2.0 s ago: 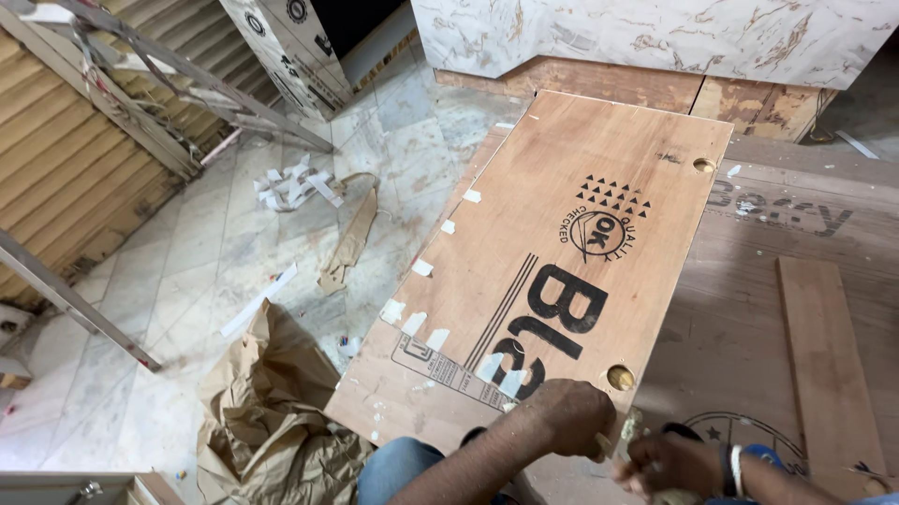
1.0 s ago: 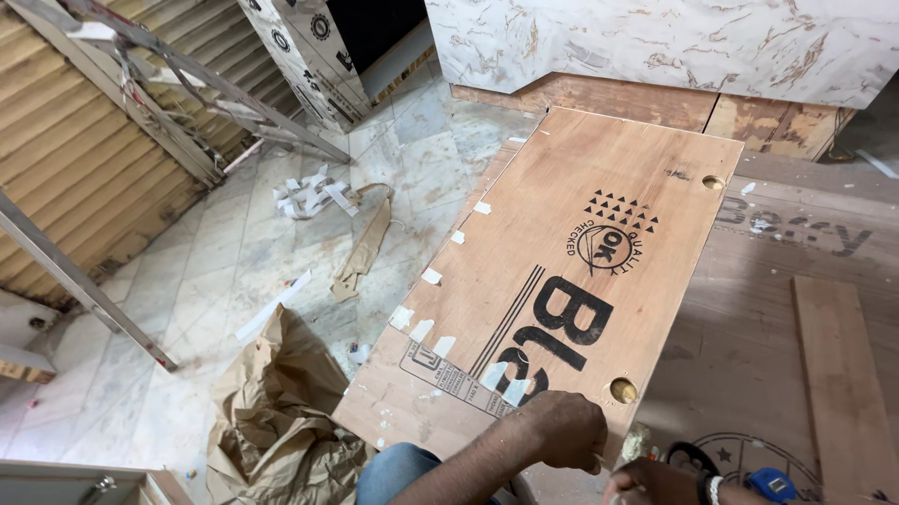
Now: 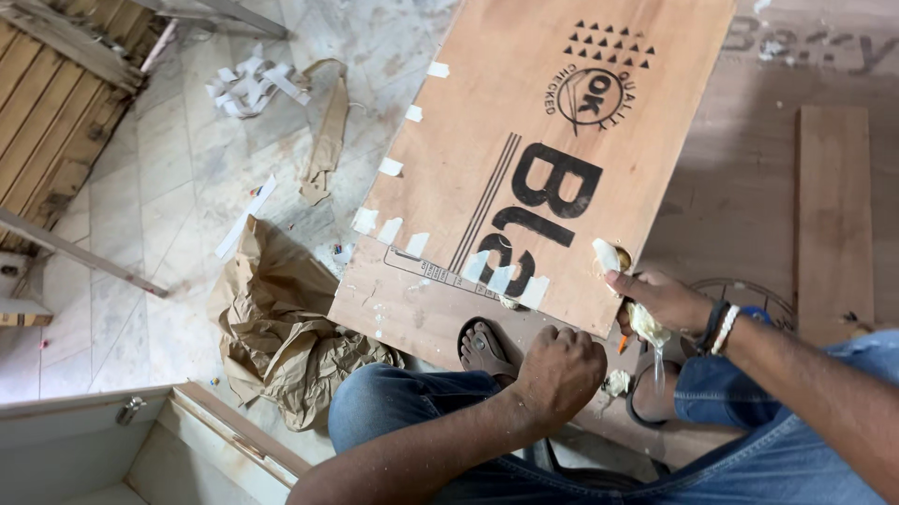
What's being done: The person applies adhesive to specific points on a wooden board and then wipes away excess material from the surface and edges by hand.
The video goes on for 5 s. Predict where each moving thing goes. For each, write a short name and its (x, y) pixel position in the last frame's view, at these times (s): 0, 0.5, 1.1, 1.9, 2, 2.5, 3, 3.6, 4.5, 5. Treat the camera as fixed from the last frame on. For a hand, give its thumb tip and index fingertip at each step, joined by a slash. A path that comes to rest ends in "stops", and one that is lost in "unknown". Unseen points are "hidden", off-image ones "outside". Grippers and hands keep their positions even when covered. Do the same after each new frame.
plywood panel with black lettering: (551, 137) (551, 137) (551, 137) (551, 137) (551, 137) (551, 137) (546, 111) (547, 122) stops
crumpled wad of masking tape: (645, 321) (650, 333) (651, 312) (586, 294) (563, 275) (486, 238) (548, 262) (591, 287) stops
left hand: (581, 367)/(578, 358) (585, 401)/(571, 352) (620, 331)/(617, 312) (610, 301)/(608, 261) (591, 279)/(593, 254) (443, 201)/(506, 226) (573, 266)/(567, 234) (606, 306)/(602, 264) (606, 300)/(597, 262) (605, 297)/(597, 258)
right hand: (613, 276)/(627, 309) (607, 301)/(620, 332) (636, 326)/(601, 291) (580, 343)/(577, 275) (593, 321)/(597, 248) (562, 330)/(537, 298) (640, 284)/(635, 256) (641, 276)/(644, 266) (647, 331)/(659, 331) (632, 390)/(643, 366)

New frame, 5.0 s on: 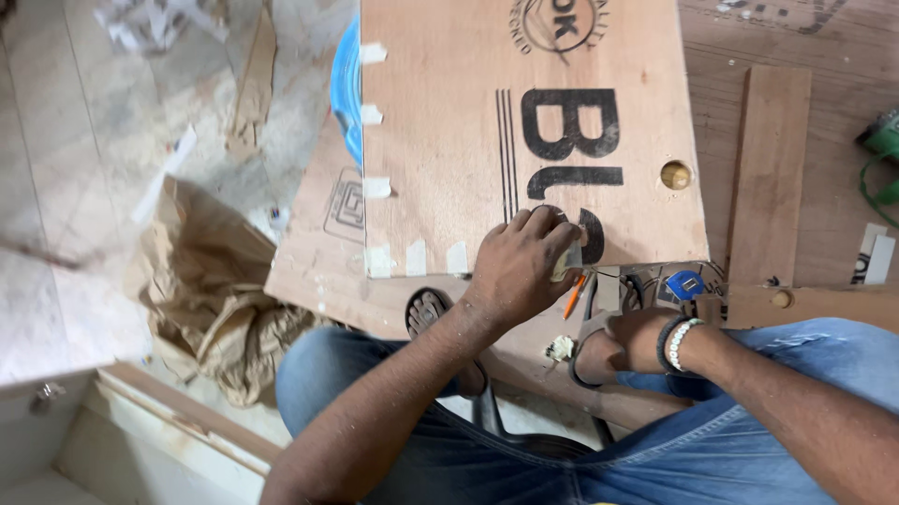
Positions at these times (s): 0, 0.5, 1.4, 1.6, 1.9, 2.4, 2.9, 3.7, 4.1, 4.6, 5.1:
crumpled wad of masking tape: (565, 264) (570, 280) (581, 317) (572, 323) (498, 232) (511, 254) (525, 259) (529, 256) (535, 247) (508, 256) (482, 237)
left hand: (579, 276)/(571, 232) (579, 272)/(585, 237) (614, 366)/(634, 268) (601, 357)/(597, 320) (528, 242)/(522, 218) (528, 268)/(522, 228) (535, 284)/(531, 227) (530, 278)/(527, 220) (545, 265)/(536, 221) (543, 273)/(527, 263) (494, 249)/(494, 222)
right hand: (603, 358)/(614, 330) (587, 276)/(578, 290) (606, 332)/(602, 315) (607, 347)/(601, 339) (588, 269)/(595, 224) (580, 276)/(578, 240) (571, 246)/(578, 243) (575, 333)/(558, 261) (573, 396)/(595, 380) (588, 261)/(564, 252) (553, 259)/(550, 230)

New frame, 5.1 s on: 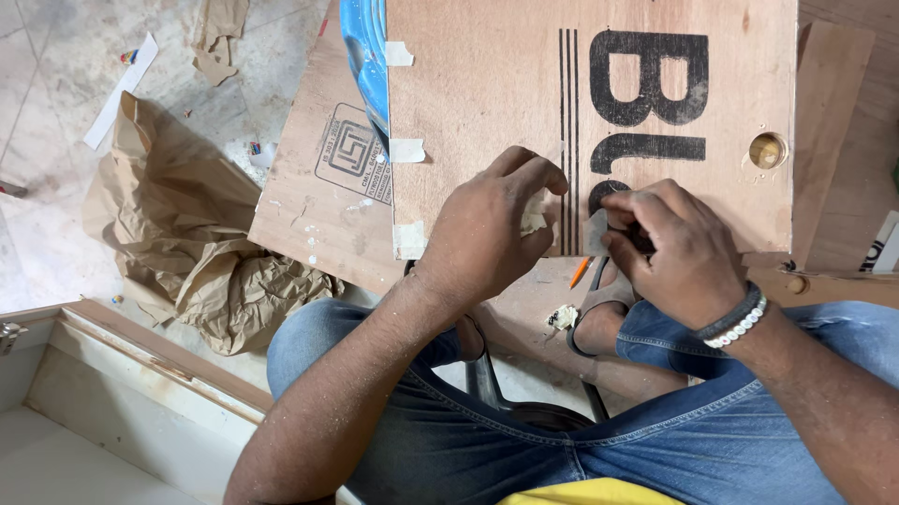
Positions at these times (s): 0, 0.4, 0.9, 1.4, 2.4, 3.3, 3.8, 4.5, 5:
plywood panel with black lettering: (587, 17) (587, 17) (587, 17) (587, 17) (587, 17) (587, 17) (587, 17) (587, 17) (605, 7)
crumpled wad of masking tape: (534, 213) (544, 234) (549, 234) (552, 230) (555, 232) (551, 231) (552, 231) (518, 204) (496, 172)
left hand: (547, 229)/(550, 197) (560, 260)/(544, 231) (555, 259)/(547, 221) (559, 251)/(554, 207) (567, 255)/(558, 209) (550, 245)/(545, 200) (547, 253)/(547, 210) (559, 227)/(543, 211) (531, 186)/(506, 100)
right hand: (607, 242)/(609, 209) (607, 243)/(614, 212) (611, 216)/(622, 203) (607, 251)/(616, 248) (599, 316)/(594, 256) (605, 239)/(577, 256) (570, 297)/(575, 300) (610, 263)/(607, 234) (671, 241)/(668, 197)

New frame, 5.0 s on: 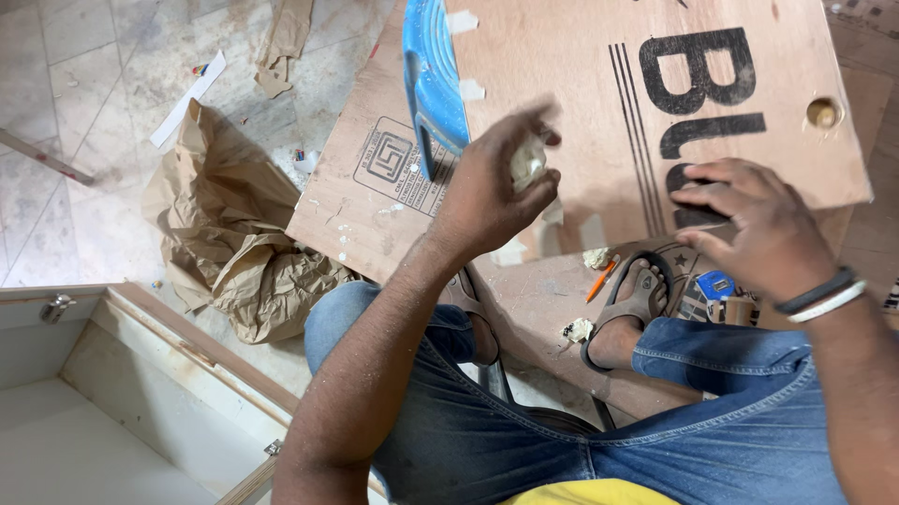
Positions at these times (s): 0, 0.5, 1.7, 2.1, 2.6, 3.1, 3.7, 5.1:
plywood panel with black lettering: (629, 28) (634, 54) stops
crumpled wad of masking tape: (525, 163) (562, 210) hidden (598, 260) (563, 214) (535, 190) (545, 203) (564, 202)
left hand: (556, 177)/(539, 100) (585, 225)/(572, 199) (607, 274)/(604, 193) (612, 280)/(610, 211) (606, 235)/(586, 223) (577, 184)/(549, 194) (570, 216)/(546, 206) (584, 213)/(565, 203)
right hand: (680, 240)/(679, 199) (631, 259)/(617, 208) (649, 293)/(653, 279) (612, 362)/(608, 316) (648, 247)/(621, 231) (584, 270)/(590, 218) (593, 235)/(602, 231) (615, 324)/(646, 314)

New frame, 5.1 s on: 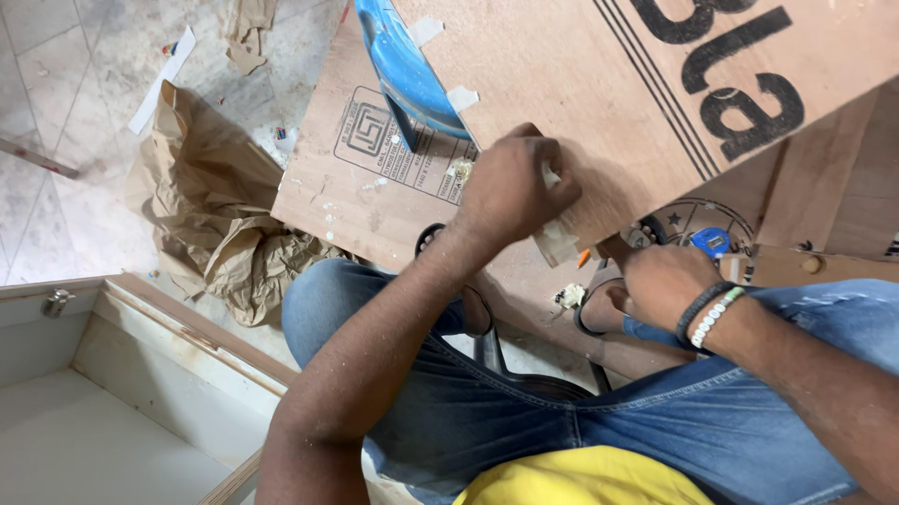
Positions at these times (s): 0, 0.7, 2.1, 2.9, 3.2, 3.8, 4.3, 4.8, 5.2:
crumpled wad of masking tape: (551, 177) (579, 205) (543, 201) (551, 199) (550, 199) (549, 197) (548, 195) (555, 168) (554, 166)
left hand: (572, 187)/(551, 178) (614, 217)/(612, 205) (544, 214)/(547, 191) (556, 212)/(553, 193) (559, 212)/(552, 195) (553, 213)/(550, 194) (555, 211)/(552, 193) (573, 182)/(550, 161) (590, 206)/(552, 157)
right hand: (613, 299)/(645, 286) (637, 269)/(621, 253) (587, 245)/(603, 248) (597, 256)/(598, 239) (602, 255)/(603, 244) (593, 250)/(602, 241) (590, 253)/(603, 248) (587, 262)/(608, 247) (587, 257)/(588, 252)

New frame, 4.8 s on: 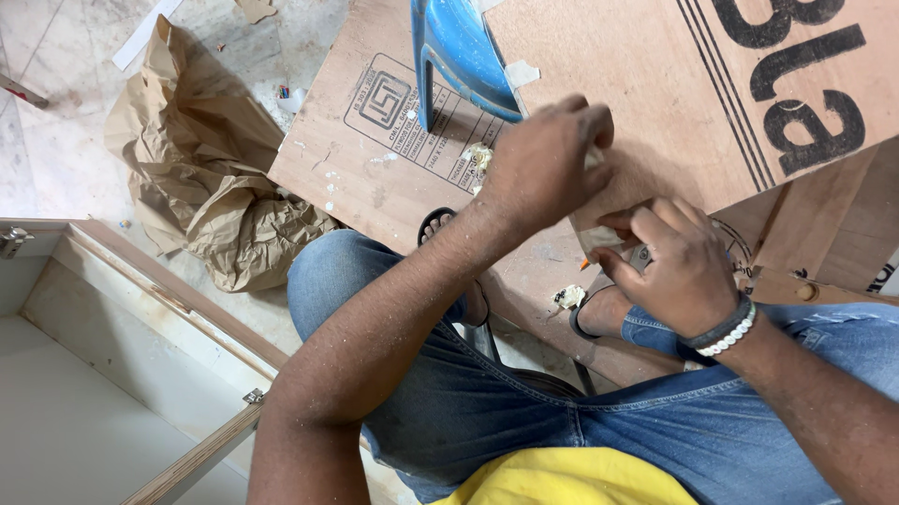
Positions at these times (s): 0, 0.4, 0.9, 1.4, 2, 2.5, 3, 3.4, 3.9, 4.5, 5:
plywood panel with black lettering: (697, 17) (697, 17) (697, 17) (697, 17) (697, 17) (697, 17) (697, 17) (697, 17) outside outside outside
crumpled wad of masking tape: (594, 159) (592, 156) (589, 153) (586, 151) (581, 142) (583, 141) (622, 229) (504, 79) (517, 158) (611, 233) (606, 215)
left hand: (610, 175)/(590, 151) (624, 200)/(594, 146) (619, 198)/(591, 144) (610, 198)/(586, 141) (603, 187)/(582, 130) (605, 188)/(585, 131) (646, 259)/(683, 186) (553, 91)/(508, 91) (536, 120)/(523, 143) (651, 227)/(623, 230) (610, 163)/(609, 206)
right hand: (611, 257)/(636, 243) (615, 251)/(617, 245) (621, 290)/(615, 282) (592, 329)/(580, 247) (586, 314)/(584, 247) (595, 326)/(595, 290) (645, 265)/(640, 237) (695, 240)/(681, 218) (752, 171)/(747, 162) (867, 33)/outside (664, 186)/(673, 170)

